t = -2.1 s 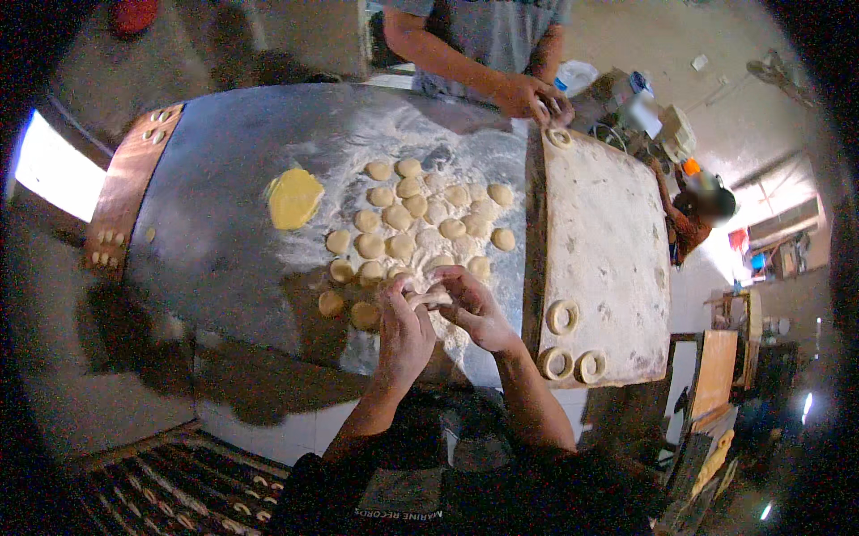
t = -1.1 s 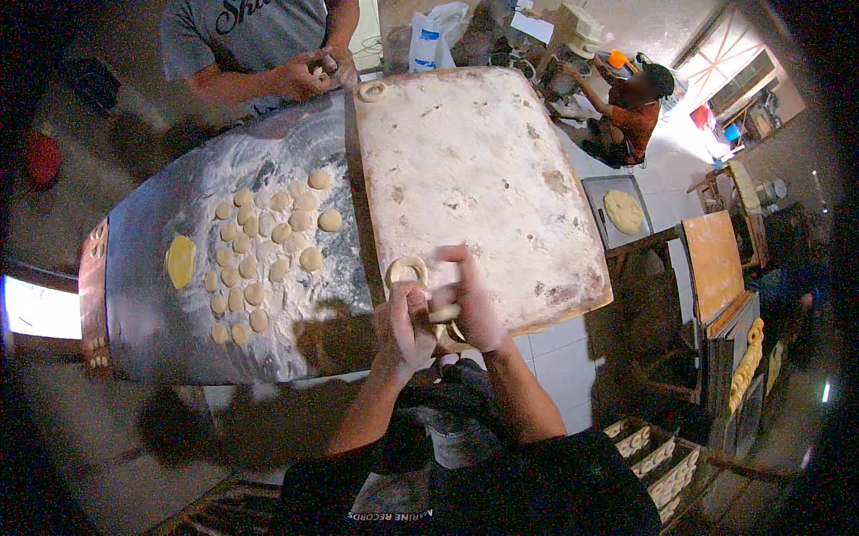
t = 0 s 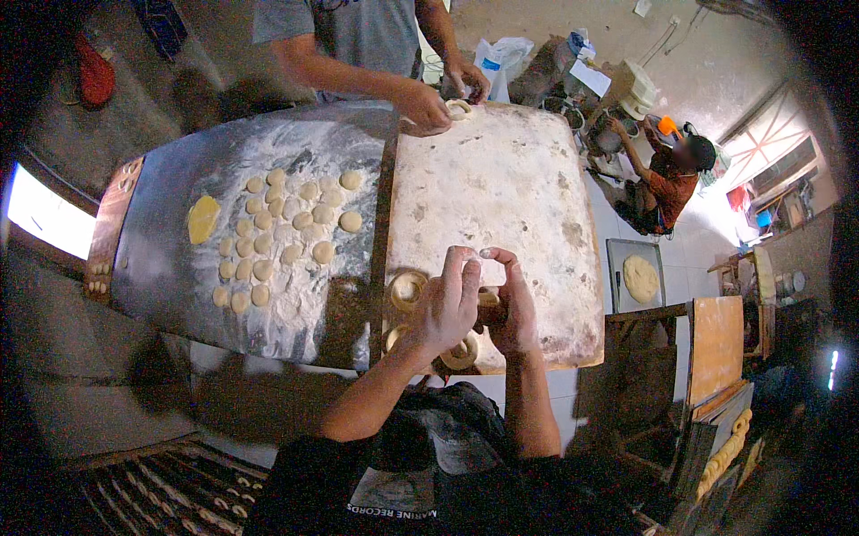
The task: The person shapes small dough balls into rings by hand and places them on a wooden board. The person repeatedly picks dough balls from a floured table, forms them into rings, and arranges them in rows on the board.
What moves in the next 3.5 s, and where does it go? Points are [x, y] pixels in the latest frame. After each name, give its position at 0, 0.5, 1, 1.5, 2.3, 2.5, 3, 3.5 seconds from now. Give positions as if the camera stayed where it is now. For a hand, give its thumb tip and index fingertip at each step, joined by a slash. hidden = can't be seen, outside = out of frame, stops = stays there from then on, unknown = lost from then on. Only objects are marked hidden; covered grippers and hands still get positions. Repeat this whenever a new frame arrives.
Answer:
dough piece shaped into a ring: [486, 300] [462, 296] [453, 304] stops
dough piece shaped into a ring: [322, 252] [322, 252] [322, 252] [288, 276] [282, 291] [303, 286] [454, 338] [524, 353]
left hand: [475, 268]/[470, 257] [448, 298]/[441, 258] [342, 305]/[325, 279] [300, 284]/[295, 276] [286, 287]/[283, 272] [307, 281]/[315, 276] [429, 299]/[432, 300] [506, 324]/[504, 316]
right hand: [513, 262]/[484, 255] [485, 291]/[496, 255] [344, 273]/[344, 262] [291, 276]/[296, 258] [286, 279]/[294, 252] [302, 282]/[308, 260] [481, 297]/[470, 283] [568, 330]/[544, 302]

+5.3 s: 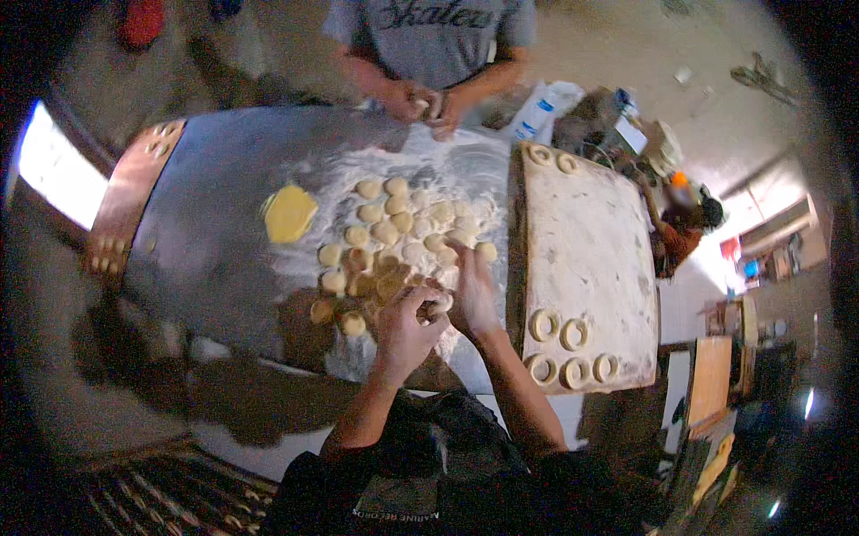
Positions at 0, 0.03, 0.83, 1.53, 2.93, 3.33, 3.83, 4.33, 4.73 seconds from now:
dough piece shaped into a ring: [439, 306] [439, 304] [556, 311] [640, 360] [630, 361] stops
dough piece shaped into a ring: hidden hidden hidden hidden [448, 234] [443, 263] [469, 281] [598, 333] [666, 361]
left hand: [439, 317]/[434, 301] [438, 319]/[435, 301] [528, 296]/[522, 293] [643, 350]/[639, 337] [430, 289]/[417, 279] [442, 272]/[433, 266] [457, 272]/[448, 240] [579, 309]/[572, 306] [649, 345]/[646, 334]
right hand: [437, 294]/[453, 256] [434, 291]/[452, 246] [590, 304]/[569, 281] [662, 362]/[646, 334] [436, 241]/[449, 233] [450, 275]/[455, 244] [490, 265]/[474, 248] [622, 318]/[602, 303] [682, 362]/[675, 335]

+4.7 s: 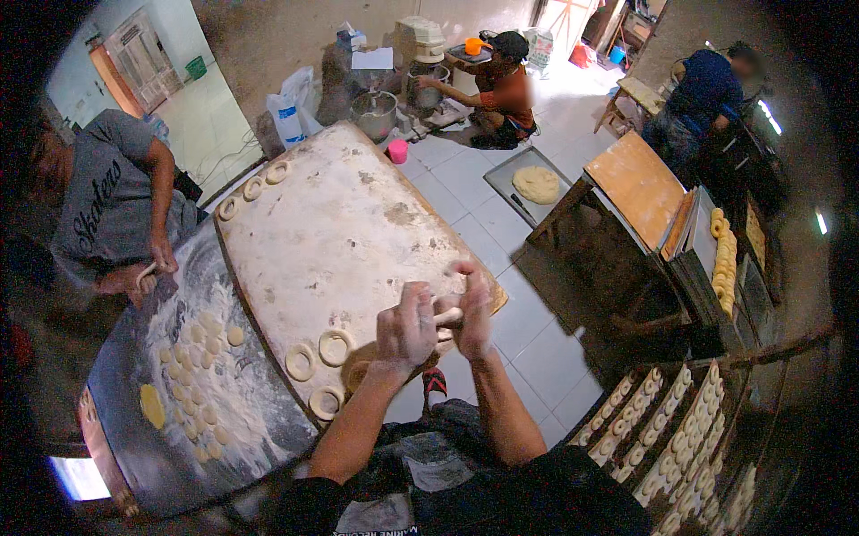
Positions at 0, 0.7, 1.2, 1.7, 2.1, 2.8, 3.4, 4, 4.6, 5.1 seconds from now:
dough piece shaped into a ring: [447, 316] [471, 291] stops
dough piece shaped into a ring: [235, 335] [235, 335] [235, 335] [244, 323] [212, 391] [217, 391] [321, 340] [365, 317] [374, 296] [383, 299]
left hand: [432, 300]/[424, 288] [464, 271]/[444, 243] [476, 286]/[468, 269] [250, 385]/[242, 377] [227, 392]/[227, 386] [228, 385]/[203, 361] [306, 346]/[296, 329] [341, 298]/[340, 290] [367, 289]/[358, 279] [368, 315]/[345, 282]
right hand: [478, 296]/[448, 267] [482, 275]/[512, 246] [484, 286]/[510, 248] [245, 328]/[245, 315] [224, 383]/[220, 364] [241, 398]/[218, 360] [315, 325]/[303, 309] [366, 280]/[345, 271] [377, 280]/[359, 268] [382, 305]/[391, 255]

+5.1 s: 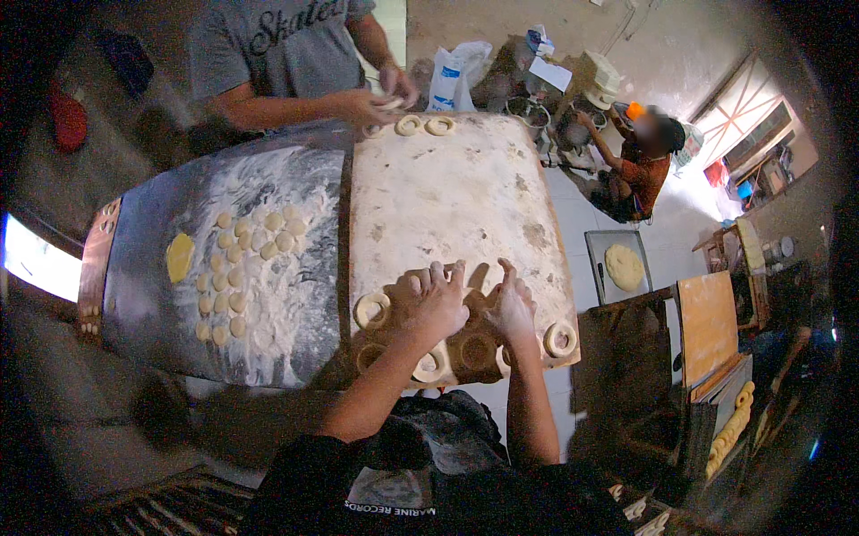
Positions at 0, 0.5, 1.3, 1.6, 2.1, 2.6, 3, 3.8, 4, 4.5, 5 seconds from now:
dough piece shaped into a ring: [481, 297] [456, 307] [468, 309] stops
dough piece shaped into a ring: hidden hidden [238, 307] [238, 308] [254, 314] [403, 321] [487, 314] [523, 290] [504, 299] [510, 304] [510, 304]
left hand: [458, 304]/[455, 262] [433, 302]/[416, 265] [236, 317]/[237, 309] [239, 315]/[231, 303] [243, 314]/[243, 294] [383, 298]/[388, 293] [496, 290]/[494, 285] [512, 295]/[510, 251] [488, 295]/[480, 262] [256, 352]/[245, 344] [237, 332]/[232, 321]
right hand: [474, 301]/[506, 262] [485, 289]/[501, 242] [243, 316]/[241, 289] [238, 296]/[236, 266] [250, 298]/[263, 283] [423, 290]/[404, 291] [510, 289]/[506, 273] [511, 300]/[546, 267] [505, 288]/[520, 260] [242, 328]/[234, 314] [238, 325]/[236, 298]

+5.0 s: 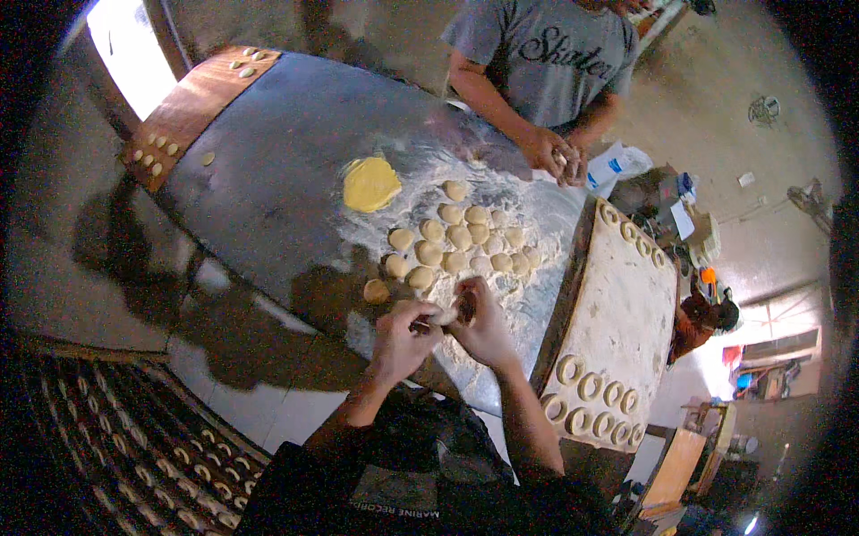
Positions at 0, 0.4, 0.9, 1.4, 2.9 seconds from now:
dough piece shaped into a ring: [444, 316] [462, 314] [568, 356] [638, 405] [650, 407]
left hand: [444, 327]/[436, 309] [458, 315]/[441, 282] [551, 334]/[547, 327] [641, 393]/[638, 387] [534, 335]/[529, 318]
right hand: [443, 318]/[457, 290] [504, 298]/[482, 283] [595, 339]/[585, 312] [662, 394]/[654, 380] [572, 358]/[571, 341]

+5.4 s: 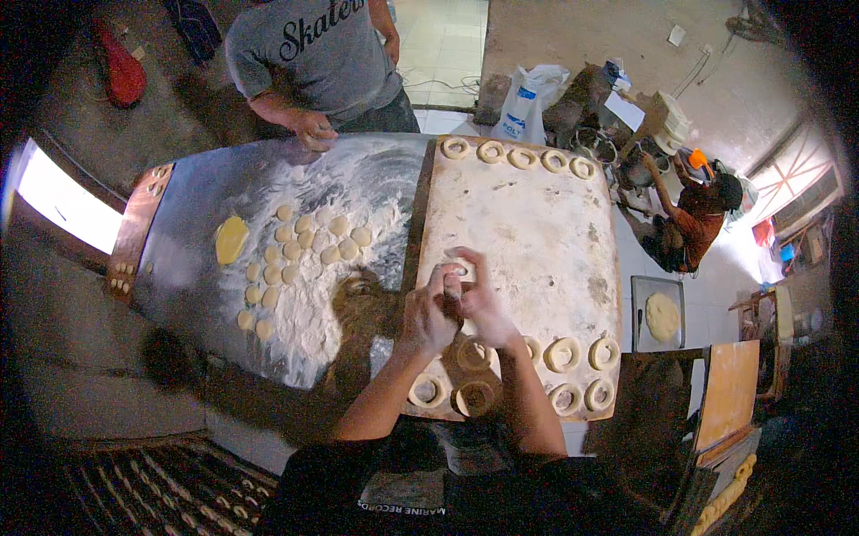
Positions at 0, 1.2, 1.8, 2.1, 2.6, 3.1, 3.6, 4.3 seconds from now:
dough piece shaped into a ring: [456, 284] hidden [434, 289] stops
dough piece shaped into a ring: hidden hidden [342, 282] [323, 283] [384, 302] [488, 329] [510, 315] [503, 293]
left hand: [449, 281]/[449, 269] [384, 296]/[366, 271] [340, 290]/[344, 280] [321, 277]/[310, 251] [386, 294]/[391, 289] [466, 293]/[465, 289] [489, 287]/[490, 286] [478, 303]/[473, 264]
right hand: [471, 270]/[467, 255] [380, 257]/[387, 245] [332, 285]/[345, 258] [329, 291]/[334, 260] [414, 278]/[397, 261] [560, 309]/[514, 284] [556, 282]/[532, 266] [501, 293]/[530, 265]

